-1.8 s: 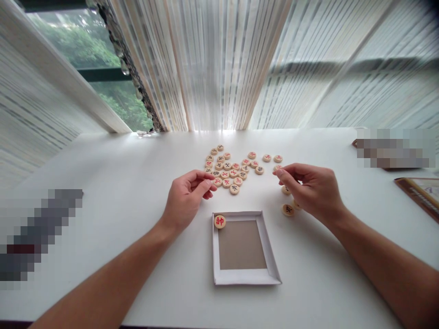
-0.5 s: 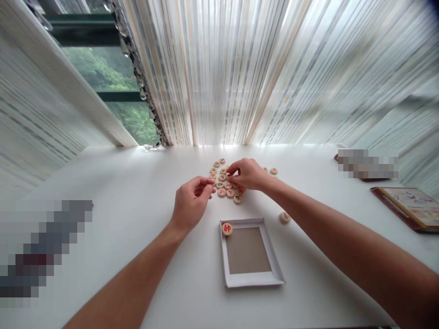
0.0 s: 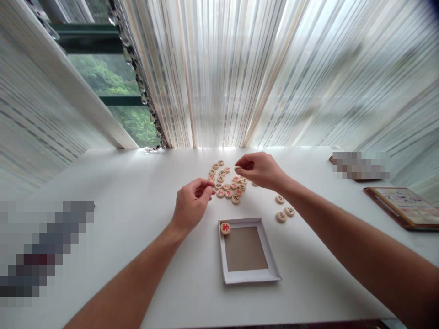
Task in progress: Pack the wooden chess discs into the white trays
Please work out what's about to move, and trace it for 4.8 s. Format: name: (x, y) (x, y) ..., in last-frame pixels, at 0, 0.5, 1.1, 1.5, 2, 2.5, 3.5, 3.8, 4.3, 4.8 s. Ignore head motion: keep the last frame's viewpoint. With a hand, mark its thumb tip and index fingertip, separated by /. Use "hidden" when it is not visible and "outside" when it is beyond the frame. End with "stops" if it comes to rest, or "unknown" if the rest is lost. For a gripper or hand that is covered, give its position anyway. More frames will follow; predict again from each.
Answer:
wooden disc with black 士 character: (239, 169) (241, 204) (244, 204) (247, 206) (244, 202) (247, 204) (246, 201) (247, 202) (250, 207) (248, 203)
left hand: (214, 187)/(215, 187) (243, 207)/(240, 202) (243, 209)/(247, 205) (245, 210)/(250, 206) (244, 208)/(244, 197) (251, 214)/(249, 203) (248, 211)/(244, 196) (252, 214)/(248, 195) (250, 217)/(254, 206) (251, 213)/(249, 199)
right hand: (236, 173)/(235, 172) (243, 207)/(239, 201) (245, 211)/(243, 201) (245, 212)/(243, 203) (246, 206)/(241, 197) (245, 218)/(244, 204) (249, 205)/(242, 195) (246, 212)/(241, 201) (244, 218)/(248, 213) (245, 214)/(240, 203)

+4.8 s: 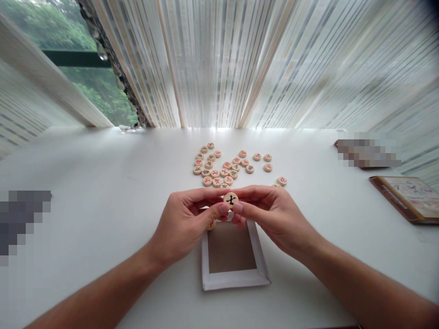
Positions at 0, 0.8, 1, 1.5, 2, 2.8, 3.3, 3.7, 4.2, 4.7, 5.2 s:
wooden disc with black 士 character: (231, 200) (233, 206) (232, 207) (230, 206) (232, 201) (232, 199) (232, 198) (231, 199) (232, 207) (235, 213) (234, 209)
left hand: (238, 210)/(236, 191) (238, 216)/(240, 199) (243, 220)/(243, 200) (233, 208)/(235, 194) (233, 208)/(234, 194) (234, 209)/(230, 191) (236, 210)/(234, 189) (232, 206)/(233, 197) (237, 216)/(238, 197) (240, 221)/(243, 209) (237, 220)/(238, 202)
right hand: (229, 212)/(225, 196) (229, 212)/(231, 215) (228, 213)/(225, 212) (224, 228)/(226, 206) (227, 222)/(230, 201) (230, 214)/(230, 191) (230, 216)/(227, 190) (228, 210)/(221, 200) (225, 218)/(222, 212) (227, 216)/(231, 222) (229, 228)/(225, 213)

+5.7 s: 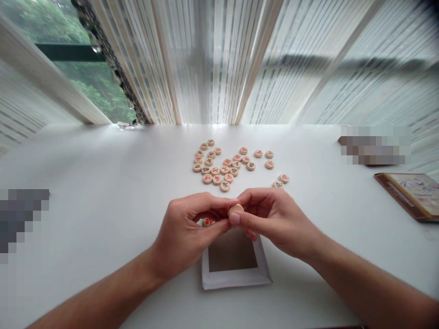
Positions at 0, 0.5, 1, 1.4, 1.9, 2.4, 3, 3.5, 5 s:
wooden disc with black 士 character: (236, 212) (235, 208) (234, 206) (231, 200) (232, 204) (233, 200) (231, 202) (232, 204) (224, 223)
left hand: (239, 219)/(241, 203) (235, 208)/(244, 198) (234, 205)/(239, 195) (232, 202)/(231, 195) (226, 206)/(231, 200) (227, 199)/(229, 197) (235, 207)/(225, 195) (233, 209)/(227, 196) (217, 192)/(220, 190)
right hand: (227, 231)/(232, 219) (227, 211)/(226, 213) (227, 233)/(227, 203) (227, 222)/(228, 201) (225, 224)/(227, 202) (229, 215)/(229, 199) (232, 210)/(228, 202) (233, 210)/(229, 203) (230, 227)/(224, 225)

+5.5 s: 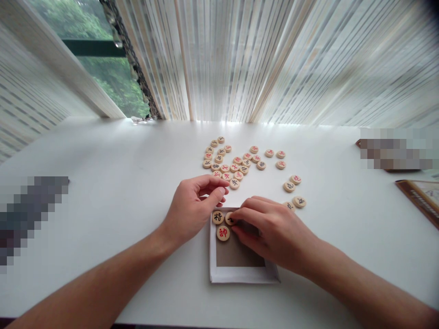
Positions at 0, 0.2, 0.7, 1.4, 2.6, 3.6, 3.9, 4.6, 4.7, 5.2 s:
wooden disc with red 帥 character: (223, 233) (223, 233) (222, 236) (218, 218) stops
left hand: (229, 188)/(231, 187) (229, 188)/(231, 187) (229, 189)/(233, 187) (228, 189)/(234, 188) (229, 190)/(233, 188) (218, 176)/(219, 175) (214, 170)/(214, 169) (206, 167)/(207, 166) (207, 168)/(209, 167) (209, 171)/(213, 172)
right hand: (237, 223)/(232, 224) (234, 233)/(230, 232) (225, 237)/(228, 240) (221, 220)/(222, 220) (235, 223)/(237, 222) (240, 218)/(242, 218) (251, 197)/(254, 208) (253, 176)/(251, 184) (249, 169)/(246, 175) (216, 138)/(220, 134)

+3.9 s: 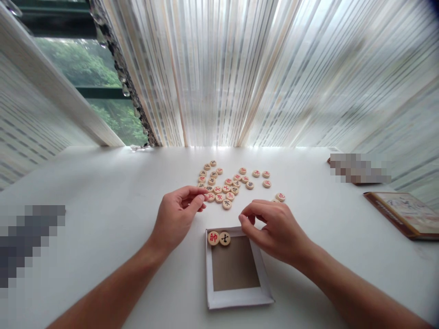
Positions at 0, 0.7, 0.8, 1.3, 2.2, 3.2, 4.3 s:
wooden disc with black 士 character: (213, 164) (213, 164) (213, 164) (214, 161) (228, 210) (233, 217) (235, 215)
left hand: (208, 194)/(208, 192) (201, 191)/(202, 189) (202, 192)/(204, 190) (204, 194)/(208, 194) (223, 206)/(224, 208) (235, 221)/(235, 216) (240, 222)/(235, 207)
right hand: (243, 217)/(246, 227) (243, 197)/(242, 204) (239, 190)/(238, 196) (210, 162)/(212, 157) (225, 218)/(224, 207) (236, 224)/(232, 212) (237, 221)/(230, 202)

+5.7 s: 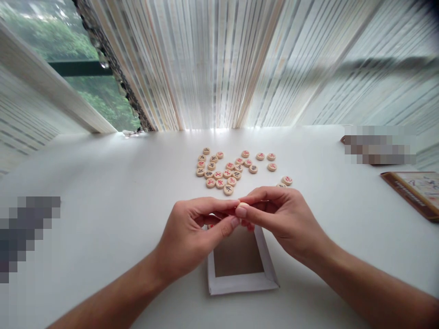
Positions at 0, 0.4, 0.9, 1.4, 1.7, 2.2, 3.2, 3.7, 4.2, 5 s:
wooden disc with black 士 character: (242, 207) (236, 207) (240, 209) (238, 209) (239, 210) (237, 209) (237, 206) (236, 201) stops
left hand: (245, 221)/(248, 205) (243, 214)/(240, 200) (244, 214)/(245, 203) (246, 221)/(240, 206) (247, 219)/(241, 201) (242, 209)/(240, 203) (240, 208)/(237, 198) (241, 214)/(234, 195) (240, 211)/(235, 195) (238, 210)/(240, 197)
right hand: (233, 220)/(238, 211) (235, 217)/(228, 196) (233, 225)/(235, 207) (232, 225)/(231, 198) (233, 232)/(232, 198) (234, 218)/(229, 196) (235, 228)/(233, 196) (235, 213)/(230, 194) (238, 212)/(233, 193) (234, 212)/(235, 218)

